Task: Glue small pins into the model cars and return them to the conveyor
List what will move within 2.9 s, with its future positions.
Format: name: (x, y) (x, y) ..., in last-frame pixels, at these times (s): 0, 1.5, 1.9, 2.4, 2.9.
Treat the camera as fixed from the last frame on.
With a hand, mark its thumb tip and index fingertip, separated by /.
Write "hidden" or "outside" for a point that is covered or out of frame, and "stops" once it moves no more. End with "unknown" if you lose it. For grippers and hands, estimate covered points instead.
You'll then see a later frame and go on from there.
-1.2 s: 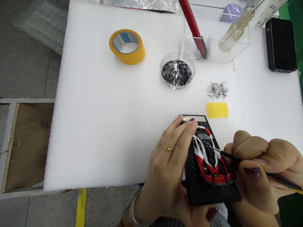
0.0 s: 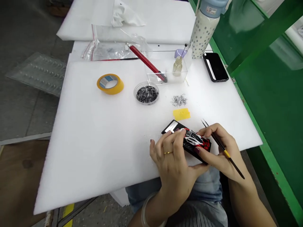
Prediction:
red and white model car on black base: (190, 141) (178, 156) (177, 155) (175, 154) (175, 154)
black tweezers with yellow band: (223, 149) (255, 161) (242, 153) (233, 152) (232, 151)
left hand: (210, 153)/(187, 131) (169, 165)/(152, 139) (175, 168)/(153, 145) (178, 167)/(153, 145) (177, 166)/(154, 145)
right hand: (196, 147)/(206, 140) (220, 147)/(219, 137) (205, 144)/(214, 147) (200, 141)/(206, 145) (201, 141)/(209, 144)

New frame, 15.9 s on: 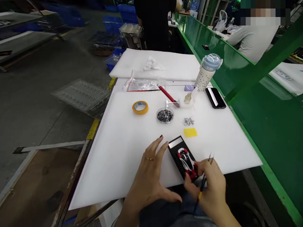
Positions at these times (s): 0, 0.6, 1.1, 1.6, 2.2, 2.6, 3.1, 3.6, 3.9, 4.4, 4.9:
red and white model car on black base: (184, 159) (178, 156) (178, 155) (177, 155) (179, 160) (179, 159) (179, 157) (179, 156) (179, 156) (178, 156) (179, 159)
black tweezers with yellow band: (203, 184) (200, 96) (218, 153) (214, 157) (211, 98) (212, 109) (203, 110) (203, 109) (202, 109) (205, 112) (213, 131)
thin glue applicator needle: (192, 91) (190, 90) (193, 150) (193, 150) (196, 88) (191, 90) stops
tiny black pin: hidden hidden hidden hidden hidden hidden hidden hidden hidden (189, 119) (190, 131)
left hand: (185, 198)/(168, 143) (180, 179)/(172, 143) (183, 180)/(171, 143) (183, 180)/(171, 143) (180, 187)/(173, 144) (180, 188)/(172, 145) (183, 188)/(171, 144) stops
right hand: (192, 173)/(202, 180) (189, 89)/(191, 92) (201, 133)/(208, 144) (197, 140)/(201, 151) (199, 78)/(204, 89) (198, 104)/(196, 105) (189, 114)/(197, 116) (190, 115)/(195, 116) (188, 114)/(195, 116) (193, 113)/(198, 116) (199, 131)/(206, 133)

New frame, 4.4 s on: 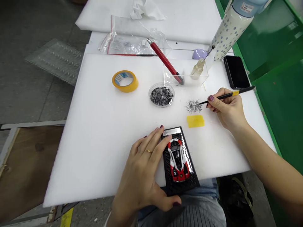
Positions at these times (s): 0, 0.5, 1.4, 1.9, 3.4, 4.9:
black tweezers with yellow band: (227, 96) (234, 126) (232, 150) (241, 132) (229, 159) (211, 151)
tiny black pin: (199, 104) (198, 121) (190, 148) (201, 126) (188, 146) (180, 150)
left hand: (183, 204)/(170, 138) (183, 188)/(172, 139) (201, 171)/(190, 144) (187, 184)/(174, 138) (191, 196)/(173, 136) (195, 194)/(174, 135)
right hand: (207, 96)/(212, 101) (213, 125)/(221, 127) (208, 148)/(216, 150) (212, 131)/(220, 130) (207, 151)/(218, 158) (202, 146)/(210, 151)

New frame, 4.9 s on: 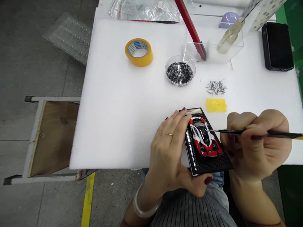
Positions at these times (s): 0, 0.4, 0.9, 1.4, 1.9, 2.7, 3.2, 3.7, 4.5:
red and white model car on black base: (206, 141) (206, 140) (207, 140) (207, 140) (206, 140) (206, 140) (206, 140) (210, 143) (198, 143)
black tweezers with yellow band: (258, 133) (251, 131) (247, 131) (245, 131) (245, 132) (248, 133) (252, 132) (279, 186) (250, 151)
left hand: (222, 180)/(194, 116) (226, 183)/(194, 116) (219, 193)/(192, 116) (218, 188)/(192, 116) (219, 184)/(190, 116) (227, 184)/(196, 116) (222, 187)/(194, 117) (218, 171)/(199, 124) (199, 169)/(186, 127)
right hand: (246, 126)/(252, 135) (240, 123)/(245, 134) (235, 125)/(244, 135) (234, 124)/(244, 137) (233, 125)/(244, 136) (234, 123)/(246, 138) (242, 121)/(247, 139) (229, 170)/(238, 154) (223, 142)/(229, 145)

